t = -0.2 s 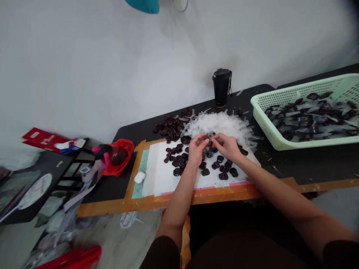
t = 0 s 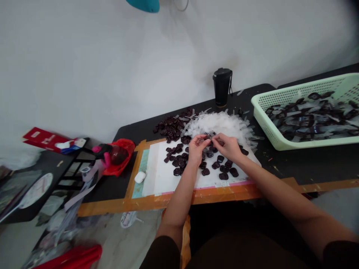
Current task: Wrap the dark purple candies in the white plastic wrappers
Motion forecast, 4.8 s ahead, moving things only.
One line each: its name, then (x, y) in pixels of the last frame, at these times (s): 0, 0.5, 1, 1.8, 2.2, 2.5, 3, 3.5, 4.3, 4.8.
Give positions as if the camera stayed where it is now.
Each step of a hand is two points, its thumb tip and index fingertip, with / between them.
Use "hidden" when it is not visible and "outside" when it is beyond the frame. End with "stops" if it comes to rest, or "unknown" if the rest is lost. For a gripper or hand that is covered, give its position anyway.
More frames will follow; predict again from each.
left hand: (210, 140)/(206, 137) (212, 142)/(208, 138) (210, 140)/(209, 137) (211, 142)/(213, 142) (209, 140)/(211, 141) (209, 141)/(212, 139) (211, 142)/(212, 141) (210, 141)/(209, 137) (211, 141)/(209, 138) (211, 142)/(211, 140)
right hand: (214, 141)/(213, 141) (214, 143)/(214, 144) (214, 140)/(213, 142) (211, 142)/(209, 140) (212, 141)/(211, 140) (212, 142)/(210, 136) (214, 143)/(210, 131) (212, 140)/(213, 138) (212, 140)/(214, 139) (213, 140)/(214, 136)

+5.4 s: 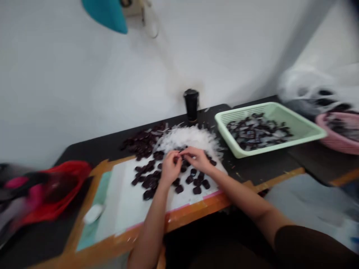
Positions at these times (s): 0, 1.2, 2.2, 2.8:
right hand: (185, 156)/(180, 156) (189, 148)/(189, 149) (186, 157)/(187, 158) (183, 164)/(182, 158)

